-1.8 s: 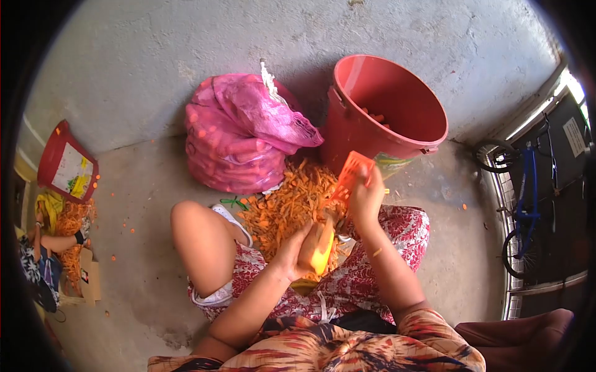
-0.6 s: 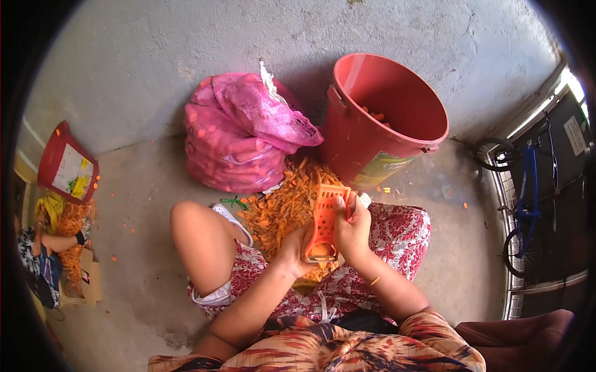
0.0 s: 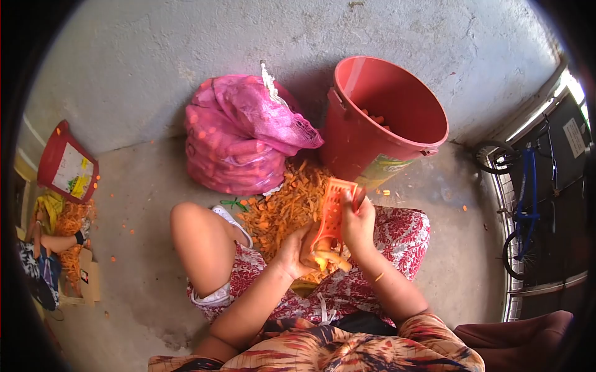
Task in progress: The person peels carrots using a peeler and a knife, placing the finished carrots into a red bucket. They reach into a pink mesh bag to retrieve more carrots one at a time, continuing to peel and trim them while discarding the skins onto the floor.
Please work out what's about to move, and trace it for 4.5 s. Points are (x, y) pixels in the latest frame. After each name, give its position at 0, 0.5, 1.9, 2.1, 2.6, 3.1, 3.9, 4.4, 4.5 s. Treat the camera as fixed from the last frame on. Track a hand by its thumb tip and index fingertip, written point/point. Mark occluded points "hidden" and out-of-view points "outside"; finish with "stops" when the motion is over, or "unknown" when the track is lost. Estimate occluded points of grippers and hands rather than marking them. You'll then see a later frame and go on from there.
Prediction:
orange plastic peeler: (332, 214) (365, 178) (331, 207) (342, 201) (320, 213) (358, 177) (363, 170) (372, 169) (366, 178)
small red-handled knife: (359, 201) (383, 174) (356, 187) (367, 184) (346, 199) (362, 185) (382, 167) (392, 170) (390, 174)
short thick carrot: (315, 249) (321, 250) (309, 235) (306, 233) (309, 238) (311, 249) (316, 249) (321, 253) (313, 243)
left hand: (308, 221)/(330, 223) (310, 227)/(330, 231) (299, 216)/(317, 217) (294, 214)/(309, 216) (298, 211)/(318, 212) (300, 222)/(321, 231) (304, 226)/(328, 234) (307, 232)/(329, 235) (298, 228)/(319, 229)
right hand: (344, 192)/(339, 196) (376, 165)/(370, 172) (342, 181)/(335, 184) (351, 178)/(344, 182) (334, 191)/(331, 196) (371, 164)/(365, 170) (373, 158)/(368, 167) (384, 157)/(378, 166) (378, 162)/(372, 172)

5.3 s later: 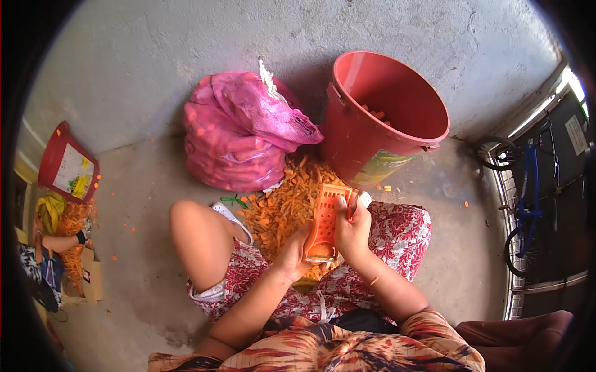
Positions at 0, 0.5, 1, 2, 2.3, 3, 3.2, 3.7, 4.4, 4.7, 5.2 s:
orange plastic peeler: (326, 221) (358, 202) (340, 208) (315, 250) (314, 251) (316, 256) (313, 258) (318, 233) (315, 247) (315, 252) (319, 258)
small red-handled knife: (353, 207) (380, 185) (362, 190) (311, 227) (312, 227) (318, 229) (319, 225) (324, 214) (312, 224) (311, 225) hidden
short thick carrot: (318, 248) (311, 233) (304, 228) (298, 225) (300, 224) (308, 233) (311, 225) (292, 215) (298, 220) (299, 224) (314, 228)
left hand: (306, 222)/(327, 226) (321, 246)/(314, 224) (315, 240)/(303, 220) (301, 237)/(290, 220) (303, 234)/(293, 213) (315, 244)/(309, 221) (321, 238)/(313, 216) (301, 224)/(288, 207) (304, 229)/(293, 212) (308, 235)/(296, 220) (323, 239)/(317, 218)
right hand: (337, 197)/(340, 208) (366, 179)/(361, 185) (346, 190)/(342, 192) (313, 235)/(315, 231) (309, 235)/(311, 235) (309, 241)/(308, 238) (303, 240)/(301, 236) (317, 223)/(321, 225) (312, 231)/(316, 229) (311, 234)/(312, 233) (307, 244)/(304, 237)

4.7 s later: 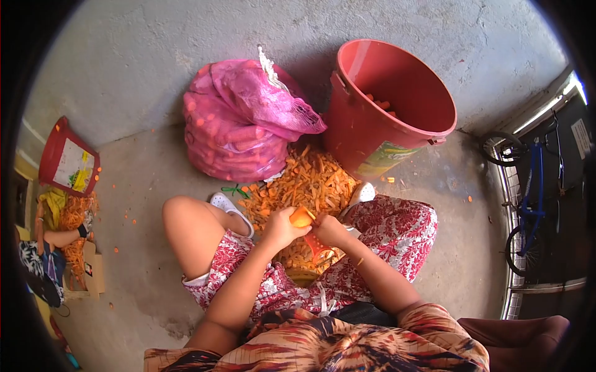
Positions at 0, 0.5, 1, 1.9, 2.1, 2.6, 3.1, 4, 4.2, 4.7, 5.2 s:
small red-handled knife: (312, 218) hidden hidden (325, 210) (321, 211) (308, 217) (310, 221) (313, 223) (313, 222) (313, 220) (313, 214)
short thick carrot: (300, 218) (314, 222) (300, 211) (308, 217) (301, 213) (299, 211) (303, 215) stops
left hand: (308, 229)/(297, 213) (324, 235)/(318, 212) (301, 207)/(299, 197) (312, 231)/(304, 203) (306, 226)/(296, 201) (309, 223)/(296, 205) (304, 227)/(298, 205) (306, 230)/(299, 209) (306, 232)/(300, 212) (306, 233)/(299, 215) (307, 229)/(302, 207)
right hand: (312, 227)/(313, 226) (308, 237)/(305, 229) (315, 229)/(319, 229) (320, 217)/(325, 215) (321, 217)/(326, 215) (314, 227)/(318, 223) (311, 232)/(317, 231) (311, 232)/(316, 235) (313, 232)/(318, 235) (314, 233)/(318, 235) (312, 230)/(314, 230)

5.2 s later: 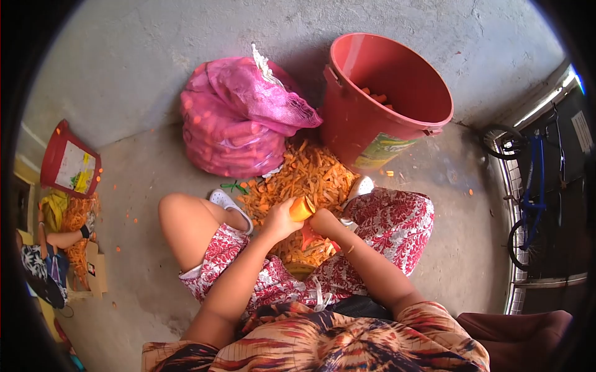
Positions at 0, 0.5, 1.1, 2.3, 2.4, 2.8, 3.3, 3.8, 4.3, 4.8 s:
orange plastic peeler: (311, 236) (314, 234) (311, 232) (315, 234) (316, 237) (318, 244) (315, 248) (314, 247) (307, 253) (303, 251)
small red-handled knife: (309, 206) (309, 204) (309, 206) (304, 211) (305, 212) (303, 219) (301, 226) (298, 234) (300, 227) (303, 218)
short thick carrot: (301, 209) (299, 207) (296, 205) (294, 211) (296, 215) (302, 212) (344, 157) hidden hidden hidden
left hand: (302, 221)/(296, 199) (305, 219)/(298, 196) (303, 217)/(296, 195) (294, 224)/(294, 203) (295, 227)/(295, 205) (305, 226)/(302, 202) (336, 176)/(348, 150) outside outside outside
right hand: (308, 223)/(311, 223) (307, 217)/(308, 217) (308, 213)/(314, 214) (310, 218)/(314, 214) (310, 219)/(314, 215) (311, 231)/(312, 229) (315, 242)/(313, 241) (307, 239)/(311, 239) (300, 243)/(301, 244) (291, 237)/(294, 237)

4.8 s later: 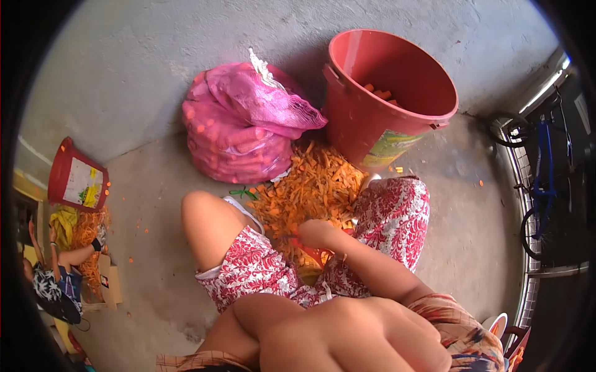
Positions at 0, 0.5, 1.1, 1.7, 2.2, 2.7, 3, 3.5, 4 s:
orange plastic peeler: (314, 254) (338, 222) (339, 218) (338, 213) (328, 198) (327, 180) (317, 191) (317, 203) (330, 189)
small red-handled knife: (312, 221) (314, 212) (318, 208) (316, 202) (328, 183) (349, 150) (343, 163) (346, 180) (354, 178)
long tapered carrot: hidden hidden hidden (310, 103) (276, 128) (296, 214) (302, 240) (305, 236) (316, 238)
left hand: outside (338, 134)/(340, 132) (309, 111)/(305, 110) (313, 106)/(311, 106) (255, 104)/(259, 108) (279, 190)/(296, 192) (295, 199)/(314, 199) (305, 199)/(323, 202) (311, 208)/(329, 212)
right hand: (301, 241)/(305, 240) (331, 214)/(328, 213) (328, 206)/(329, 209) (324, 202)/(327, 203) (324, 188)/(322, 192) (331, 152)/(323, 156) (320, 167)/(317, 165) (322, 178)/(318, 173) (341, 170)/(344, 166)

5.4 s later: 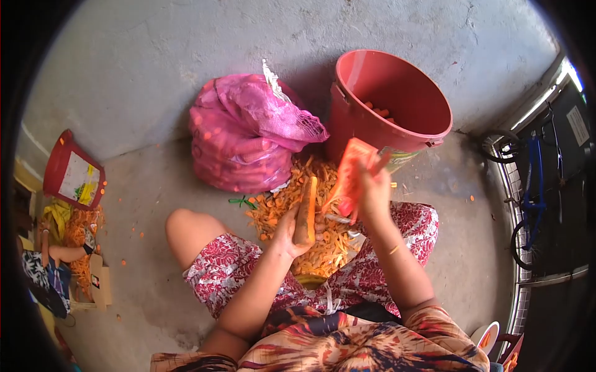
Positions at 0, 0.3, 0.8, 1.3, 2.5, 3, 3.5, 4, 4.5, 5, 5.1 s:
orange plastic peeler: (350, 177) (316, 206) (361, 157) (334, 179) (373, 149) (321, 206) (364, 155) (325, 210) (356, 169) (332, 195) (357, 166)
small red-handled knife: (379, 166) (336, 193) (345, 184) (352, 177) (391, 146) (342, 196) (385, 150) (345, 198) (378, 161) (352, 187) (375, 161)
long tapered carrot: (306, 211) (312, 232) (320, 228) (311, 229) (321, 229) (315, 232) (316, 226) (315, 230) (313, 225) (321, 236) (324, 228)
left hand: (301, 203)/(318, 206) (306, 201)/(320, 199) (312, 218)/(336, 222) (308, 211)/(323, 221) (314, 212)/(330, 224) (310, 198)/(325, 199) (308, 207)/(326, 215) (308, 197)/(327, 198) (309, 207)/(325, 217) (311, 204)/(329, 212) (317, 210)/(334, 226)
right hand: (358, 159)/(354, 162) (318, 185)/(316, 181) (368, 146)/(373, 151) (344, 169)/(345, 169) (383, 138)/(383, 145) (327, 189)/(325, 188) (373, 143)/(372, 145) (331, 193)/(328, 189) (364, 157)/(360, 156) (341, 181)/(341, 178) (365, 156)/(367, 163)

